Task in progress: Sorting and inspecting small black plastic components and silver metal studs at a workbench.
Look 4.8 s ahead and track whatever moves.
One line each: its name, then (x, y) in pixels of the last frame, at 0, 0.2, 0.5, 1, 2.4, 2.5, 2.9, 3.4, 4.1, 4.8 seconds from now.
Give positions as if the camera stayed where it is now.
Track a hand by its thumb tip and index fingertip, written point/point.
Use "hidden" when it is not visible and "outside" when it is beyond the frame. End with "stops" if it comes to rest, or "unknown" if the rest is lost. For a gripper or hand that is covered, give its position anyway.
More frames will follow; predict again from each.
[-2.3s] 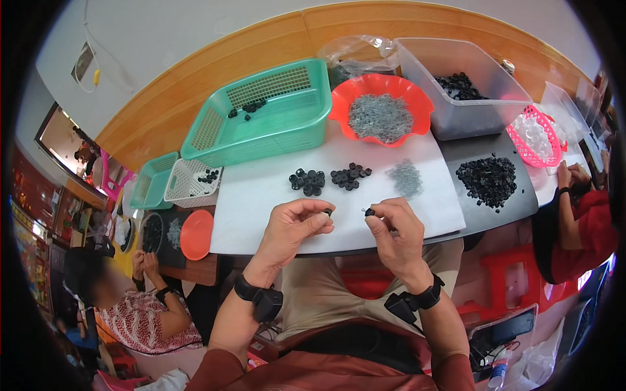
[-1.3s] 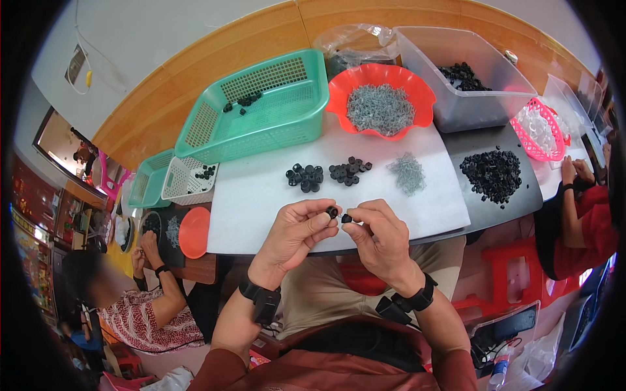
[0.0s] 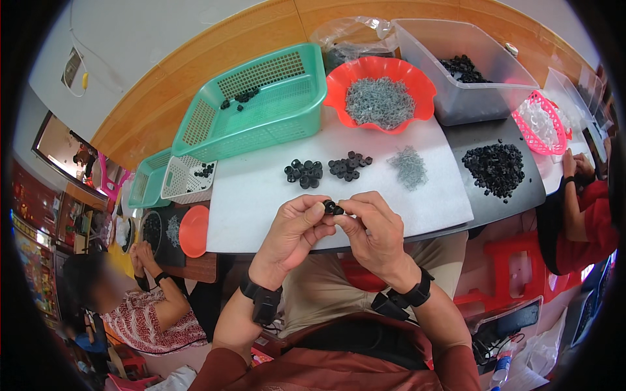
black plastic cylindrical housing: (329, 206) (331, 208) (334, 209) (335, 210) (342, 214) (343, 215) (344, 216) (347, 224) (354, 227) (292, 155)
small black plastic plunger: (338, 210) (338, 211) (339, 212) (340, 212) (345, 216) (346, 216) (347, 217) (350, 224) (357, 227) hidden
left hand: (316, 205)/(326, 199) (320, 208)/(329, 201) (323, 210)/(332, 203) (325, 210)/(333, 205) (335, 216)/(343, 209) (335, 217)/(344, 210) (335, 217)/(344, 212) (339, 222)/(339, 209) (346, 225)/(349, 214) (293, 158)/(286, 151)
right hand: (336, 218)/(341, 205) (337, 218)/(341, 204) (336, 219)/(342, 206) (338, 220)/(344, 207) (346, 221)/(350, 210) (346, 223)/(350, 211) (344, 223)/(348, 210) (340, 232)/(341, 215) (347, 235)/(347, 223) (349, 232)/(350, 209)

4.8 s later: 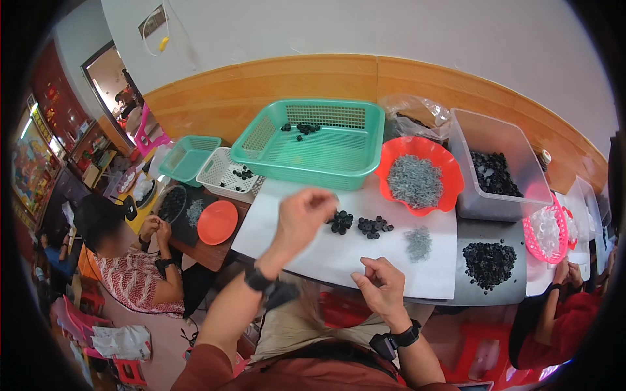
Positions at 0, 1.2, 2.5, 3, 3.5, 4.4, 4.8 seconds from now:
black plastic cylindrical housing: hidden (325, 218) (328, 232) stops
small black plastic plunger: hidden hidden (376, 234) (379, 234) (357, 263) hidden hidden
left hand: (333, 205)/(329, 197) (323, 228)/(323, 215) (328, 237)/(327, 228) (330, 240)/(329, 231) (349, 260)/(358, 256) (362, 276)/(364, 272) (366, 279)/(367, 273)
right hand: (355, 277)/(362, 260) (356, 269)/(359, 260) (376, 245)/(380, 233) (379, 240)/(384, 231) (357, 271)/(362, 259) (430, 256)/(434, 250) (429, 256)/(432, 247)

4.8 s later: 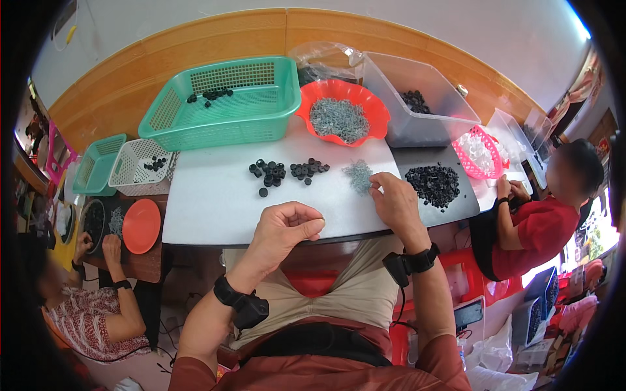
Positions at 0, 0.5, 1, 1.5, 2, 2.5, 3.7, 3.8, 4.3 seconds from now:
small silver metal spring: hidden hidden hidden hidden hidden hidden (357, 201) (344, 208) (336, 211)
right hand: (374, 190)/(374, 180) (376, 192)/(377, 184) (375, 194)/(376, 187) (380, 195)/(375, 188) (379, 192)/(375, 187) (380, 192)/(377, 186) (365, 204)/(361, 195) (349, 211)/(346, 203) (337, 218)/(337, 212)

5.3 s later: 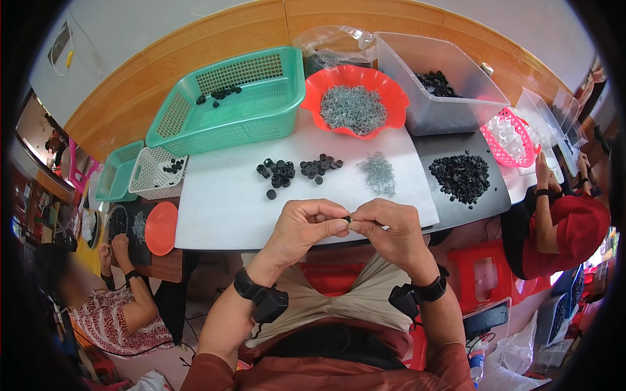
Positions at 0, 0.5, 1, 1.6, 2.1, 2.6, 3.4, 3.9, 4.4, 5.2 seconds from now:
black plastic cylindrical housing: (271, 195) (271, 195) (271, 195) (271, 195) (271, 195) (271, 195) (272, 195) (277, 201) (281, 200) (294, 201)
small black plastic plunger: (347, 219) (346, 214) (349, 212) (342, 203) (344, 206) (345, 205) (350, 201) (351, 202) (350, 206) (349, 210)
small silver metal spring: (350, 217) (347, 211) (349, 210) (342, 199) hidden hidden hidden hidden (343, 204) (341, 207)
left hand: (342, 222)/(348, 213) (340, 217)/(345, 212) (341, 214)/(344, 210) (338, 206)/(340, 199) (335, 203)/(341, 196) (337, 201)/(339, 195) (268, 199)/(264, 188) (273, 205)/(274, 196) (278, 206)/(279, 198) (285, 203)/(290, 192)
right hand: (353, 225)/(354, 220) (350, 224)/(349, 206) (346, 223)/(349, 201) (344, 218)/(343, 192) (344, 214)/(346, 204) (344, 211)/(346, 199) (349, 207)/(354, 197) (351, 208)/(354, 199) (349, 212)/(353, 203) (346, 217)/(351, 204)

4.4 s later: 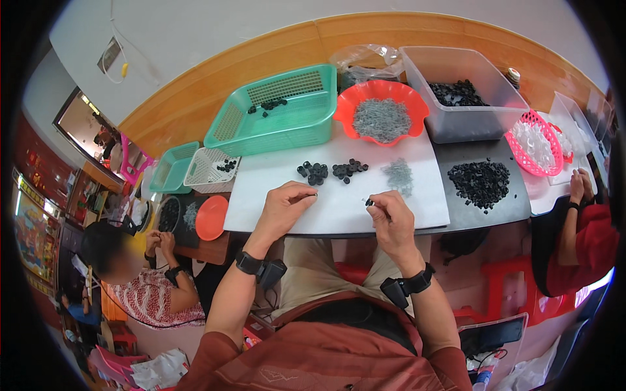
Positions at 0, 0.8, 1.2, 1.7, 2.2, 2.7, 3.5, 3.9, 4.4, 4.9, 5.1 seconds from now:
black plastic cylindrical housing: (315, 195) (324, 196) (323, 194) (322, 195) (325, 198) (326, 199) (329, 200) (332, 202) (335, 205) stops
small black plastic plunger: (370, 202) (368, 206) (346, 206) (329, 200) (328, 201) (330, 203) (332, 204) (335, 204) (338, 207) stops
small silver metal spring: (364, 200) (362, 203) (340, 203) (325, 198) hidden hidden hidden hidden hidden hidden hidden
left hand: (312, 200)/(314, 194) (317, 197)/(322, 189) (313, 194)/(320, 187) (311, 194)/(320, 189) (316, 198)/(324, 193) (318, 199)/(326, 196) (322, 200)/(330, 196) (327, 203)/(333, 198) (328, 205)/(335, 202) (326, 205)/(330, 198) (327, 205)/(327, 195)
right hand: (369, 208)/(373, 200) (366, 212)/(370, 201) (345, 212)/(348, 200) (330, 206)/(331, 195) (330, 207)/(331, 198) (330, 208)/(334, 198) (339, 210)/(334, 197) (341, 211)/(336, 199) (338, 211)/(338, 202) (332, 215)/(332, 195) (331, 218)/(331, 203)

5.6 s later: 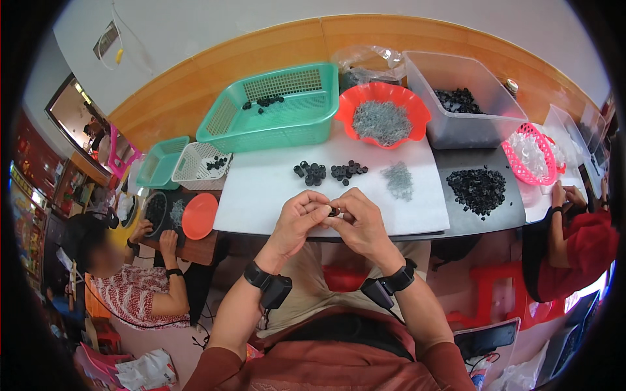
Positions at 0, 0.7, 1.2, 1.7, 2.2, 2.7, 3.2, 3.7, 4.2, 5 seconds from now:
small black plastic plunger: (345, 182) (345, 182) (345, 182) (345, 182) (345, 182) (345, 182) (347, 183) (330, 196) (329, 212) (333, 220)
left hand: (325, 208)/(326, 201) (324, 206)/(327, 200) (323, 198)/(323, 195) (265, 120)/(258, 111) (300, 180)/(298, 171) (314, 192)/(313, 182) (323, 200)/(321, 190) (323, 202)/(324, 194) (327, 218)/(331, 209) (333, 229)/(335, 220)
right hand: (327, 220)/(328, 207) (328, 217)/(328, 204) (330, 215)/(332, 198) (333, 213)/(336, 203) (335, 212)/(335, 203) (347, 207)/(347, 197) (348, 190)/(352, 178) (333, 204)/(336, 190) (366, 213)/(369, 201) (415, 201)/(415, 197)

